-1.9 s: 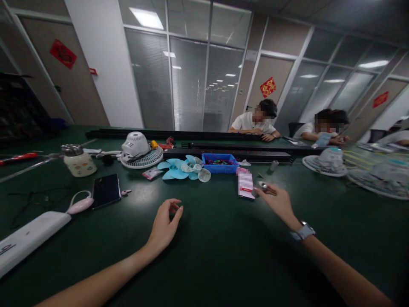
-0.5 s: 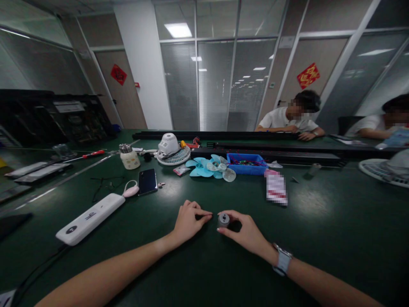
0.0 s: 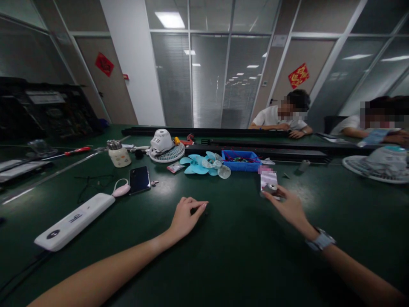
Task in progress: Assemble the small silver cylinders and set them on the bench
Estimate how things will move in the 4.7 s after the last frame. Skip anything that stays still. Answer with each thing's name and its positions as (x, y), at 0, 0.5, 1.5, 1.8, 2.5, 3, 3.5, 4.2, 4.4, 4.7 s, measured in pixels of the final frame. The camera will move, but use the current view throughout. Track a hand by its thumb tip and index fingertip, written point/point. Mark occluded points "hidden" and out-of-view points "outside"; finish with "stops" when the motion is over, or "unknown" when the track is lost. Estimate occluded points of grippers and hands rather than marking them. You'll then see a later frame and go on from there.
small silver cylinder: (271, 189) (324, 200) (315, 201) (315, 201) (315, 201) (318, 202) (247, 208) (227, 219) stops
tiny dark metal insert: (207, 213) (207, 213) (206, 219) (286, 182) hidden hidden hidden hidden hidden (213, 210)
left hand: (163, 205)/(166, 202) (160, 203)/(163, 199) (159, 202)/(159, 198) (159, 202)/(160, 198) (160, 203)/(160, 199) (161, 204)/(161, 200) (163, 204)/(161, 199) (181, 212)/(185, 207) (183, 212)/(185, 210) (168, 208)/(171, 205)
right hand: (224, 193)/(226, 186) (265, 194)/(271, 192) (165, 217)/(164, 213) (242, 183)/(240, 180) (277, 190)/(277, 188) (263, 195)/(272, 192) (197, 211)/(195, 198) (179, 224)/(176, 210) (178, 225)/(176, 211) (178, 227)/(176, 211)

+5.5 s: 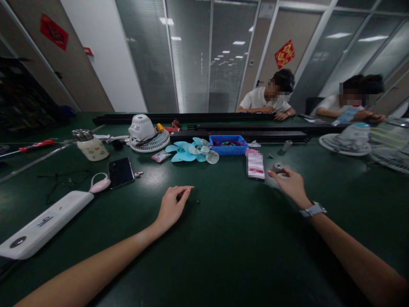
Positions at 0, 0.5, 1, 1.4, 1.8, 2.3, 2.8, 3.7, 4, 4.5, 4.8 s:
small silver cylinder: (277, 170) (296, 173) (296, 173) (296, 173) (296, 173) (296, 173) (296, 173) (302, 171) (250, 179) (216, 198) (217, 200)
tiny dark metal insert: (197, 201) (197, 201) (197, 201) (261, 161) hidden hidden hidden hidden hidden hidden hidden
left hand: (148, 190)/(151, 188) (143, 187)/(147, 186) (139, 185)/(143, 184) (141, 186)/(143, 185) (141, 186)/(142, 185) (142, 187)/(144, 185) (143, 187)/(144, 185) (144, 188)/(144, 185) (148, 191)/(148, 187) (167, 202)/(173, 192) (172, 196)/(174, 193)
right hand: (229, 171)/(233, 168) (250, 168)/(265, 161) (154, 205)/(153, 198) (219, 166)/(217, 163) (250, 166)/(249, 166) (260, 167)/(260, 165) (260, 167)/(261, 168) (253, 169)/(259, 168) (201, 181)/(201, 173) (169, 207)/(167, 196) (168, 209)/(167, 198)

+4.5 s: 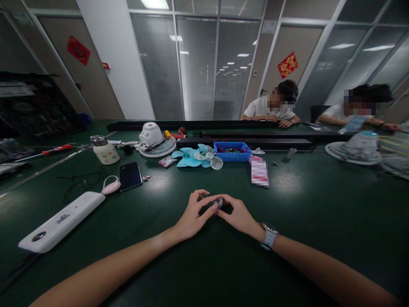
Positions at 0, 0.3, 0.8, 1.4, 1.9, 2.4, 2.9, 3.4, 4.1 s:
small silver cylinder: (218, 203) (219, 205) (219, 207) (284, 180) (298, 184) stops
tiny dark metal insert: hidden hidden (207, 205) (203, 206) (203, 206) (203, 206) (273, 173) hidden hidden
left hand: (171, 206)/(177, 197) (175, 200)/(177, 198) (161, 205)/(163, 202) (145, 188)/(147, 185) (140, 186)/(136, 184) (145, 193)/(138, 185) (145, 196)/(139, 186) stops
right hand: (173, 211)/(171, 201) (171, 214)/(170, 203) (171, 214)/(171, 201) (234, 179)/(237, 174) (242, 177)/(251, 167) (157, 209)/(156, 203) (233, 174)/(231, 174) (254, 173)/(255, 174) (253, 173)/(253, 174)

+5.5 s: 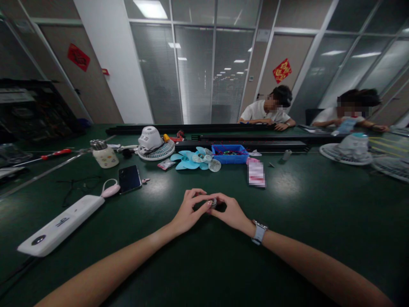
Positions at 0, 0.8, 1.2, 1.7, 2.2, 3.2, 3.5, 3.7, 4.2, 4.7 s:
small silver cylinder: (212, 204) (211, 204) (211, 205) (209, 204) (212, 203) (295, 184) stops
tiny dark metal insert: hidden hidden hidden (198, 202) (198, 199) (196, 205) (196, 205) (196, 205) (210, 201) hidden
left hand: (167, 203)/(173, 197) (165, 199)/(167, 198) (170, 202)/(171, 200) (155, 200)/(149, 202) (155, 199)/(154, 196) (145, 193)/(147, 191) stops
right hand: (167, 212)/(166, 199) (165, 215)/(164, 201) (165, 214)/(164, 203) (165, 215)/(164, 202) (167, 211)/(167, 199) (248, 176)/(263, 166) (179, 202)/(175, 193) (157, 211)/(155, 201) (171, 203)/(169, 201) (254, 175)/(255, 175)

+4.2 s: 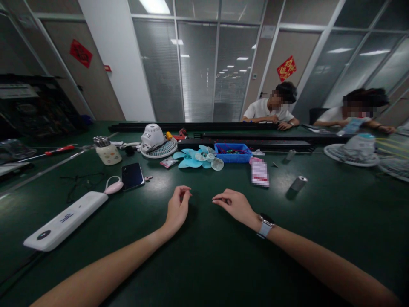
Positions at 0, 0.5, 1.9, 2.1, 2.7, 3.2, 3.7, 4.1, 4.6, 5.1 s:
small silver cylinder: (298, 183) (298, 183) (298, 183) (306, 185) (298, 182) (218, 207) (220, 208) (218, 209) (232, 201) (298, 185)
tiny dark metal insert: (213, 200) hidden hidden hidden hidden hidden hidden (210, 193) (208, 211) (203, 210)
left hand: (146, 191)/(148, 189) (146, 191)/(148, 190) (148, 192)/(148, 190) (149, 192)/(149, 190) (149, 192)/(149, 190) (166, 206)/(171, 197) (173, 203)/(174, 202) (164, 192)/(166, 191) (164, 209)/(164, 206) (152, 192)/(156, 192)
right hand: (173, 202)/(171, 200) (258, 176)/(258, 175) (260, 177)/(263, 177) (254, 180)/(261, 178) (244, 176)/(248, 178) (168, 212)/(167, 201) (168, 213)/(165, 202) (168, 214)/(166, 202) (182, 204)/(182, 192) (248, 182)/(252, 181)

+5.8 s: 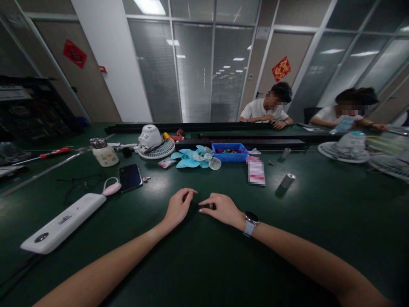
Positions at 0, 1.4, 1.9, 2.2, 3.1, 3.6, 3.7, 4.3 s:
small silver cylinder: (288, 181) (288, 181) (292, 181) (259, 182) (216, 205) (215, 206) (215, 206) (294, 180)
left hand: (149, 192)/(154, 193) (152, 192)/(156, 194) (152, 192)/(155, 194) (154, 194)/(158, 194) (173, 200)/(174, 201) (159, 203)/(160, 203) (160, 205)/(161, 205) (151, 197)/(158, 194)
right hand: (158, 211)/(157, 204) (251, 172)/(252, 173) (242, 180)/(248, 178) (212, 183)/(213, 179) (167, 215)/(166, 205) (166, 216)/(166, 203) (166, 216)/(165, 203) (243, 178)/(247, 178)

